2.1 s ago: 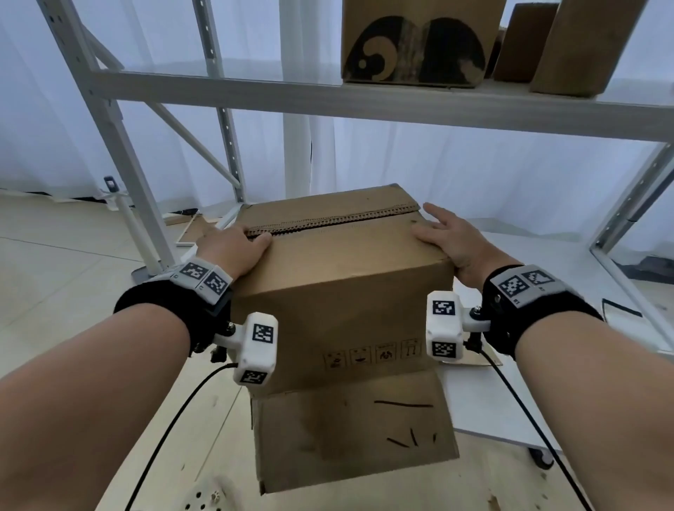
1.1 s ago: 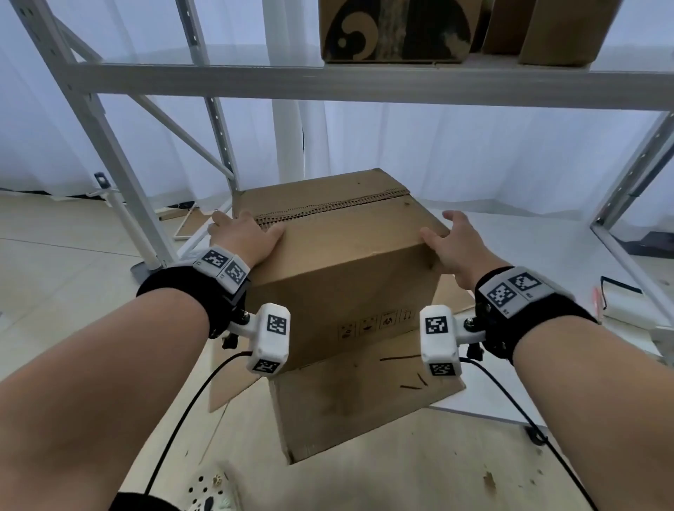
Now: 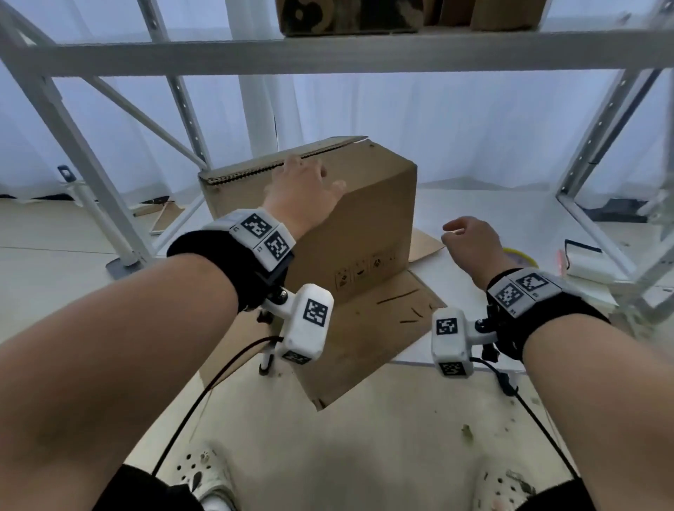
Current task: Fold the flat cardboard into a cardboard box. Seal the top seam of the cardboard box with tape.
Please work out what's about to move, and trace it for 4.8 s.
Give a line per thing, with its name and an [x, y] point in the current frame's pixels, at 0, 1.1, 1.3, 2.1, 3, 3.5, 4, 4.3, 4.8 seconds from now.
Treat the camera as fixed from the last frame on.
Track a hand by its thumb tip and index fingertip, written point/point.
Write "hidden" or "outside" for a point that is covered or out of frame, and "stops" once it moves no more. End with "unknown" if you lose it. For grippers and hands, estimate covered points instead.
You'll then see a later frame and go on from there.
yellow roll of packing tape: [518, 259] [496, 267] [492, 265] [381, 274] [389, 291] [387, 281] [401, 279] [403, 278] [396, 282]
left hand: [340, 181]/[322, 173] [489, 279]/[489, 271] [487, 269]/[484, 266] [395, 241]/[388, 255] [394, 259]/[389, 255] [381, 239]/[380, 241] [389, 242]/[379, 242] [392, 240]/[371, 212] [379, 240]/[375, 245]
right hand: [446, 233]/[442, 227] [520, 305]/[532, 290] [529, 244]/[512, 248] [405, 244]/[400, 257] [389, 256]/[391, 258] [394, 249]/[394, 244] [401, 233]/[402, 234] [399, 235]/[400, 236] [387, 251]/[395, 228]

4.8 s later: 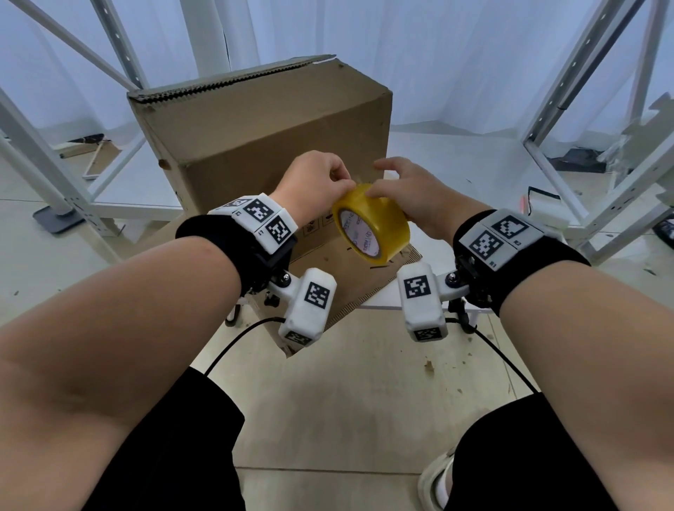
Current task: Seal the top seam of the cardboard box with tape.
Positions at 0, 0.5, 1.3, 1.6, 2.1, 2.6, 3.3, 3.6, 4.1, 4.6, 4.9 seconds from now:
large brown cardboard box: [271, 171] [271, 171] [271, 171] [271, 171] [271, 171] [277, 180] [280, 193] [277, 199] [273, 198] [272, 198] [278, 202]
yellow roll of packing tape: [371, 223] [391, 242] [361, 193] [340, 109] [344, 98] [269, 27] [344, 96] [335, 107] [269, 73] [249, 79] [256, 75]
left hand: [353, 177]/[349, 183] [352, 158]/[347, 164] [294, 101]/[288, 113] [239, 15]/[238, 32] [256, 58]/outside [208, 105]/[179, 84] [220, 135]/[196, 118] [216, 153]/[192, 133] [213, 148]/[183, 122] [195, 130]/[181, 118] [204, 123]/[165, 91]
right hand: [362, 189]/[370, 164] [364, 189]/[368, 202] [326, 123]/[346, 133] [288, 36]/[298, 43] [300, 13]/[323, 32] outside [319, 19]/[335, 37] [309, 18]/[326, 41] outside/[265, 24] [221, 80]/[238, 87] [231, 66]/[248, 75]

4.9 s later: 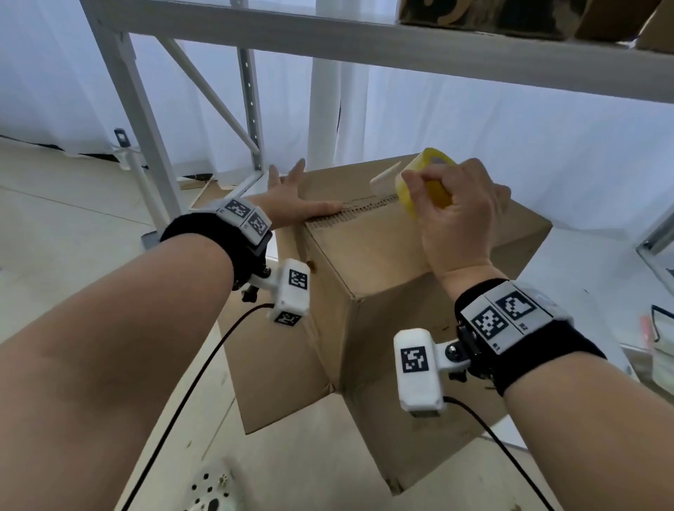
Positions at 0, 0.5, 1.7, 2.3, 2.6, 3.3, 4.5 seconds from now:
large brown cardboard box: [390, 290] [405, 304] [407, 323] [399, 324] stops
yellow roll of packing tape: [425, 182] [456, 197] [421, 206] [392, 215] [390, 216] [384, 204] [380, 220]
left hand: [343, 207]/[307, 169] [356, 222]/[328, 185] [370, 254]/[344, 226] [327, 222]/[330, 237] [325, 221]/[318, 239] [308, 225]/[303, 239] [319, 250]/[293, 277]
right hand: [405, 173]/[413, 179] [440, 182]/[450, 188] [366, 185]/[383, 182] [319, 213]/[340, 203] [320, 212]/[341, 201] [330, 178]/[390, 181] [320, 212]/[346, 182]

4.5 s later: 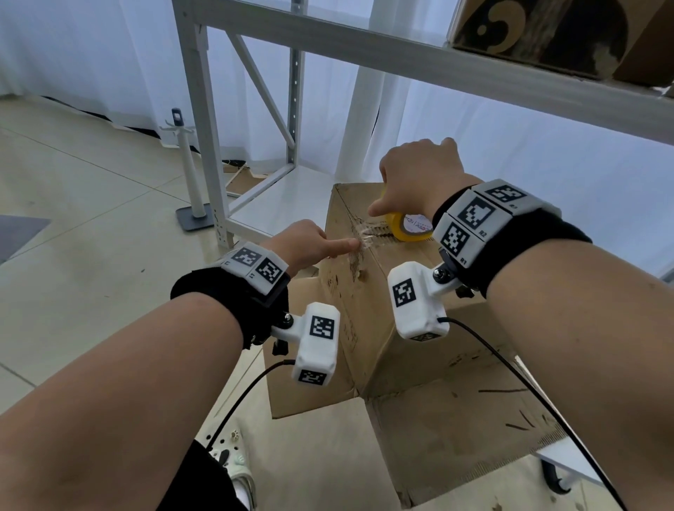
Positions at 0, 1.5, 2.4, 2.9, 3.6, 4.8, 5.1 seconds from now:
large brown cardboard box: [416, 311] [416, 311] [416, 311] [416, 311] [436, 303] [415, 299] [423, 294]
yellow roll of packing tape: [416, 218] [419, 202] [419, 195] [432, 198] [421, 195] [379, 185] [387, 185]
left hand: [359, 237]/[331, 258] [357, 242]/[358, 244] [373, 226]/[362, 210] [395, 240]/[376, 244] [430, 284]/[399, 225] [379, 236]/[352, 197] [373, 233]/[351, 199]
right hand: [364, 205]/[391, 182] [394, 178]/[423, 157] [394, 170]/[431, 153] [400, 172]/[439, 153] [494, 183]/[495, 192] [340, 144]/[375, 129] [374, 144]/[404, 146]

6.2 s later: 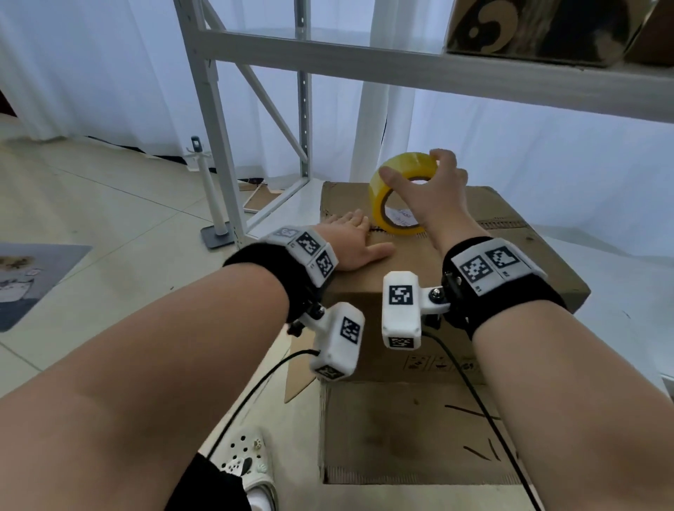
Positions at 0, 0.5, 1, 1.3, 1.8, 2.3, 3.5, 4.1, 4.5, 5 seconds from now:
yellow roll of packing tape: [406, 194] [413, 193] [421, 192] [421, 188] [443, 196] [435, 199] [459, 196] [458, 197] [460, 197] [465, 192]
left hand: [392, 248]/[366, 216] [368, 243]/[356, 222] [377, 238]/[371, 208] [384, 231]/[355, 202] [393, 235]/[369, 206] [357, 218]/[331, 229] [418, 236]/[397, 210] [372, 222]/[345, 228] [377, 222]/[356, 211] [402, 226]/[387, 201]
right hand: [381, 168]/[428, 150] [394, 164]/[443, 158] [417, 144]/[423, 149] [395, 153]/[420, 165] [411, 158]/[429, 157] [416, 156]/[419, 175] [437, 161]/[462, 156] [440, 167]/[463, 157] [441, 166]/[467, 156] [444, 156]/[470, 165]

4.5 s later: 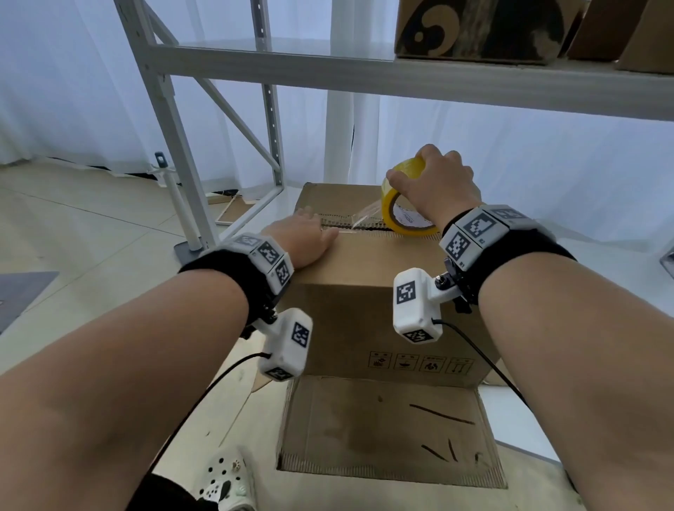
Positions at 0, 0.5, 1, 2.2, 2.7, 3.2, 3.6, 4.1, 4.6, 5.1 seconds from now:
yellow roll of packing tape: [414, 199] [418, 194] [459, 202] [444, 203] [448, 199] [441, 207] [434, 211] [467, 224] [449, 228] [456, 224]
left hand: [335, 230]/[317, 219] [360, 232]/[346, 208] [363, 236]/[348, 210] [369, 238]/[351, 213] [378, 240]/[358, 212] [372, 245]/[358, 228] [370, 249]/[351, 219] [381, 252]/[364, 222] [407, 267]/[390, 233] [364, 254]/[350, 223]
right hand: [391, 170]/[418, 159] [393, 160]/[421, 167] [419, 186]/[452, 180] [416, 168]/[439, 164] [454, 216]/[458, 221] [460, 219]/[470, 159] [423, 166]/[459, 161] [449, 183]/[485, 172] [422, 196]/[455, 181] [435, 188]/[469, 174]

